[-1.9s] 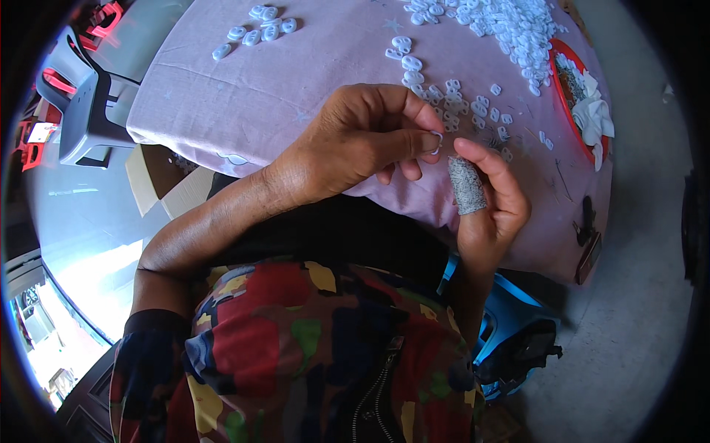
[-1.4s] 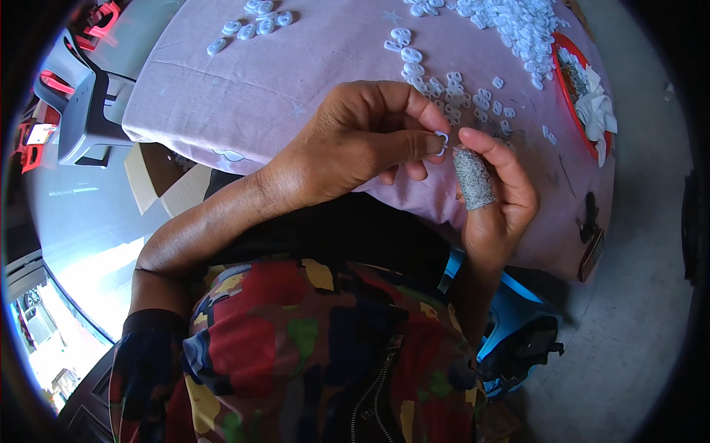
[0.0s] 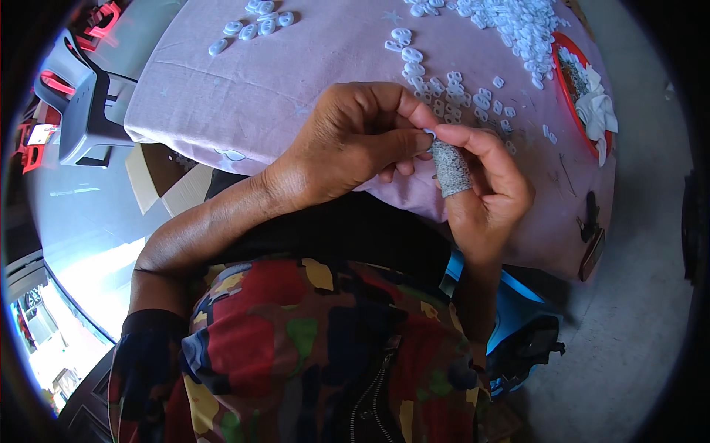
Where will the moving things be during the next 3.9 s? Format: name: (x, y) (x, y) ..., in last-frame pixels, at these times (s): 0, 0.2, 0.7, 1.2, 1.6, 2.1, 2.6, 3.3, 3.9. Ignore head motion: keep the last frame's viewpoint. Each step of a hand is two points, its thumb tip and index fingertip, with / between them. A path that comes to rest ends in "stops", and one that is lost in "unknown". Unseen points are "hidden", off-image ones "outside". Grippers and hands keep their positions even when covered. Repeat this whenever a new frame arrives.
small white plastic cord-lock insert: (429, 137) (435, 136) (432, 135) (424, 124) (427, 123) (423, 116) (426, 124) stops
white oval two-hole cord-lock housing: (414, 70) (414, 70) (414, 70) (414, 70) (432, 80) (452, 126) (448, 139) (443, 142) (439, 142)
tiny metal spring: hidden hidden (438, 139) (435, 131) (437, 131) (435, 123) (435, 133) hidden hidden
left hand: (427, 144)/(435, 132) (430, 136)/(437, 126) (424, 138)/(435, 128) (420, 126)/(428, 118) (420, 124)/(428, 115) (416, 118)/(426, 108) (419, 131)/(429, 119) (423, 134)/(433, 121) (423, 136)/(433, 123)
right hand: (446, 160)/(450, 131) (455, 155)/(462, 127) (447, 156)/(451, 141) (458, 100)/(443, 75) (449, 99)/(440, 73) (465, 139)/(458, 124) (459, 151)/(451, 135) (451, 152)/(445, 139) (450, 155)/(444, 139)

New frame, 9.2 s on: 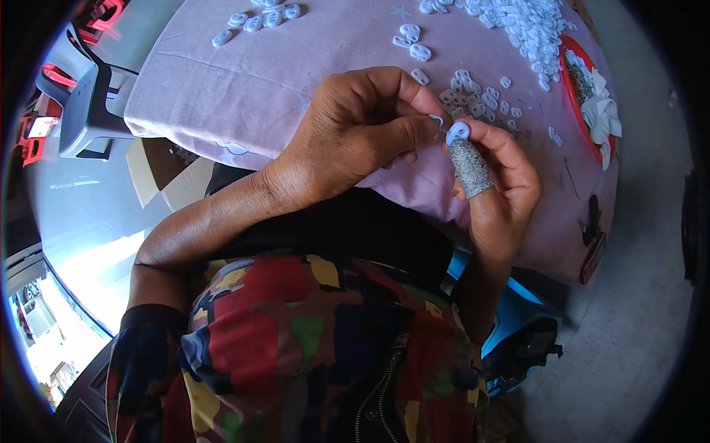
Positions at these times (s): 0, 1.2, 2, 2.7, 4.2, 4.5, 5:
white oval two-hole cord-lock housing: (457, 134) (448, 129) (443, 121) (455, 115) (451, 111) (457, 110) (456, 116)
left hand: (431, 129)/(437, 120) (429, 126)/(437, 117) (433, 119)/(433, 118) (439, 102)/(445, 103) (430, 102)/(441, 101) (434, 107)/(441, 108) (435, 112)/(440, 116)
right hand: (461, 154)/(462, 127) (457, 153)/(455, 120) (453, 147)/(451, 114) (443, 134)/(471, 99) (438, 131)/(463, 96) (448, 133)/(467, 96) (446, 136)/(462, 99)

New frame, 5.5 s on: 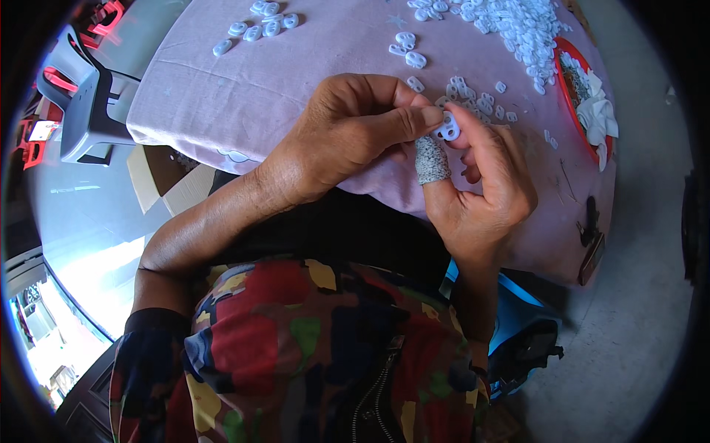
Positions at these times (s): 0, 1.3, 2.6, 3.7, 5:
left hand: (431, 121)/(434, 126) (422, 146)/(435, 136) (418, 147)/(431, 127) (425, 138)/(437, 125) (424, 136)/(443, 121)
right hand: (443, 142)/(454, 106) (464, 149)/(469, 122) (450, 160)/(447, 126) (446, 160)/(447, 126) (429, 159)/(449, 127)

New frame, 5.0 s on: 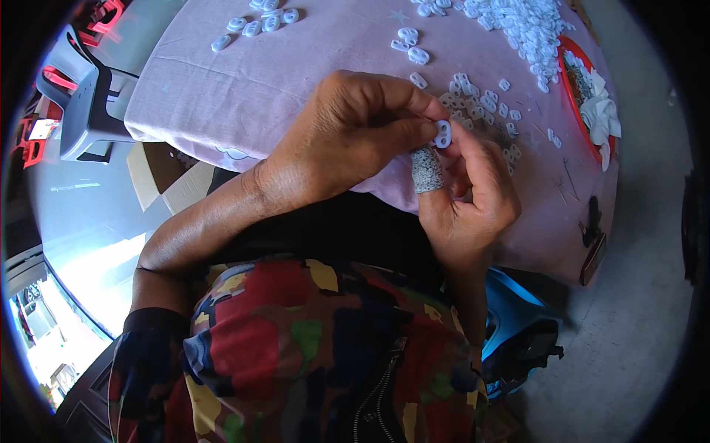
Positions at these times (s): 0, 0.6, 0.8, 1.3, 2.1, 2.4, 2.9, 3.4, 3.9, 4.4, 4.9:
small white plastic cord-lock insert: hidden (433, 135) (442, 134) hidden hidden hidden hidden hidden (447, 135) (439, 167) (446, 182)
white oval two-hole cord-lock housing: (443, 134) (446, 131) (453, 130) (462, 99) (469, 112) (467, 120) (472, 116) (465, 129) (455, 133) (445, 167) (451, 185)
left hand: (428, 134)/(447, 119) (428, 130)/(438, 119) (435, 129)/(442, 118) (447, 95)/(454, 100) (452, 105)/(464, 100) (452, 118)/(467, 113) (460, 119)/(473, 110) (450, 126)/(458, 126) (440, 128)/(446, 131) (435, 162)/(436, 164) (446, 171)/(440, 184)
right hand: (432, 158)/(453, 125) (451, 160)/(458, 118) (459, 156)/(464, 114) (446, 133)/(465, 101) (453, 136)/(461, 119) (452, 141)/(457, 124) (483, 147)/(491, 119) (477, 157)/(482, 123) (465, 158)/(476, 119) (454, 179)/(451, 136) (464, 189)/(460, 153)

